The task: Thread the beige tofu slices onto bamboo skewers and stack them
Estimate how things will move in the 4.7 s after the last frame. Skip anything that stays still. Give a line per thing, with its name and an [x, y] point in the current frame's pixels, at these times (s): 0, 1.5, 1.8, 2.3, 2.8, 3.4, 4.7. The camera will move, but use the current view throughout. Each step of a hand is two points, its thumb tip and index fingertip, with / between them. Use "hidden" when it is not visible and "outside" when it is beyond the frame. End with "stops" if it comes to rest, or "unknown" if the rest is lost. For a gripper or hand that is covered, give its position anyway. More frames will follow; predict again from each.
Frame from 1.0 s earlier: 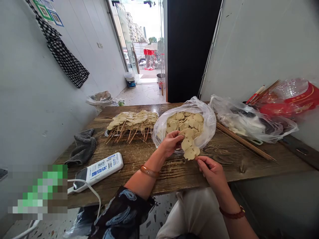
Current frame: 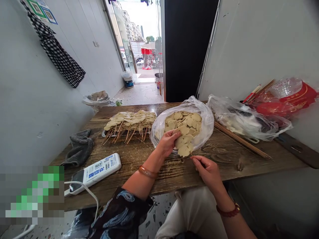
bamboo skewer with tofu slices: [185, 147] [190, 150] [190, 150] [185, 147] [192, 146] [204, 143] [188, 151]
beige tofu slice: [182, 133] [191, 136] [189, 138] [183, 135] [188, 135] [202, 130] hidden
left hand: [183, 133]/[184, 131] [188, 138]/[189, 137] [190, 139]/[191, 139] [183, 135]/[185, 136] [183, 133]/[184, 134] [175, 135]/[177, 134] [172, 130]/[171, 128]
right hand: [194, 159]/[190, 159] [196, 153]/[194, 149] [197, 156]/[195, 153] [192, 158]/[189, 157] [197, 158]/[194, 155] [207, 156]/[203, 152] [195, 161]/[191, 160]

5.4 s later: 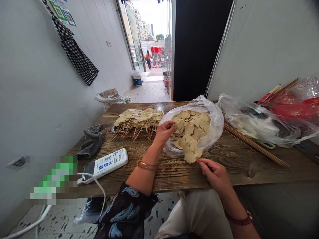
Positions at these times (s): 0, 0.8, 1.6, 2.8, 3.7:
beige tofu slice: [179, 125] [181, 127] [179, 129] [185, 131] [185, 131]
left hand: [178, 128]/[177, 124] [181, 129]/[179, 127] [180, 129]/[178, 127] [185, 132]/[182, 132] [185, 128]/[185, 129]

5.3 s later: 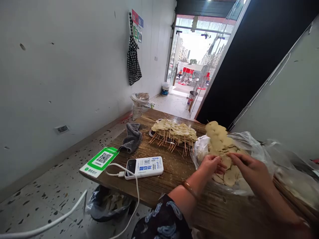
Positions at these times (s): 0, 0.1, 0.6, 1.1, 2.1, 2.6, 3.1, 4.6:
bamboo skewer with tofu slices: [221, 141] [204, 131] [174, 129] hidden hidden hidden hidden hidden
bamboo skewer: hidden hidden hidden hidden hidden [275, 192] hidden [244, 191]
beige tofu slice: [213, 127] [199, 120] hidden hidden hidden hidden hidden hidden
left hand: [223, 157]/[223, 161] [226, 157]/[225, 163] [227, 162]/[224, 166] [230, 159]/[224, 161] [234, 163]/[228, 164] [233, 159]/[228, 160] [229, 171]/[227, 171] [238, 167]/[231, 163]
right hand: [231, 156]/[228, 155] [214, 143]/[212, 145] [174, 135]/[176, 138] [212, 145]/[207, 147] [279, 190]/[275, 190] [284, 205]/[285, 210] unknown

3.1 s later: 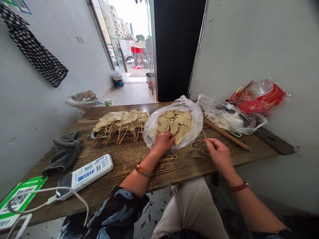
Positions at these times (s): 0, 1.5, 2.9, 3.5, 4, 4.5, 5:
left hand: [174, 138]/[174, 138] [174, 132]/[172, 131] [175, 135]/[175, 133] [178, 136]/[177, 134] [176, 134]/[174, 133] [178, 135]/[176, 134] [179, 137]/[178, 135]

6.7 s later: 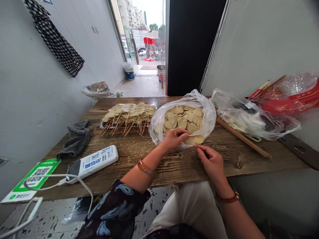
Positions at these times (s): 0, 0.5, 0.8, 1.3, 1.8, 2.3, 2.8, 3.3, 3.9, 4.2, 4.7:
bamboo skewer: [196, 146] [202, 143] [203, 144] [199, 145] [195, 148] [193, 150] stops
beige tofu slice: [195, 139] [201, 137] [201, 137] [198, 139] [192, 143] [190, 145] stops
left hand: [188, 135]/[188, 137] [180, 131]/[179, 131] [181, 128]/[178, 129] [186, 128]/[182, 125] [181, 128]/[177, 127] stops
right hand: [199, 149]/[195, 147] [204, 146]/[200, 144] [205, 146]/[199, 144] [201, 149]/[195, 148] [198, 152]/[193, 151] [195, 153]/[191, 152] stops

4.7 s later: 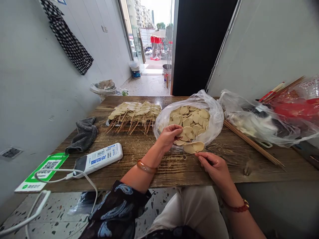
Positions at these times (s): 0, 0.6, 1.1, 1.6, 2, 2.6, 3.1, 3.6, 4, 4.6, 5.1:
bamboo skewer: [196, 153] [196, 153] [197, 152] [197, 151] [202, 150] [201, 151] [196, 150] [197, 150] [200, 149] [208, 146] [206, 148]
beige tofu slice: [194, 147] [194, 147] [194, 146] [195, 146] [200, 144] [198, 145] [192, 143] [193, 143] [197, 144] [207, 141] [204, 142]
beige tofu slice: [186, 131] [188, 133] [188, 130] [192, 133] [196, 136] [195, 136] [191, 134] [192, 135] [196, 135] [206, 133] [203, 134]
left hand: [185, 130]/[182, 130] [187, 132]/[184, 132] [187, 132]/[184, 131] [189, 136]/[186, 135] [193, 135]/[192, 134] [193, 135]/[193, 135] [192, 135]/[192, 136] [195, 137]/[193, 140] [193, 135]/[193, 134] [180, 139]/[184, 138] [182, 131]/[183, 133]
right hand: [199, 157]/[195, 156] [199, 157]/[195, 157] [200, 156]/[196, 155] [201, 154]/[196, 155] [204, 153]/[199, 152] [202, 154]/[198, 154] [199, 155]/[195, 154] [200, 155]/[195, 153] [202, 153]/[198, 151] [210, 150]/[205, 147] [207, 152]/[202, 149]

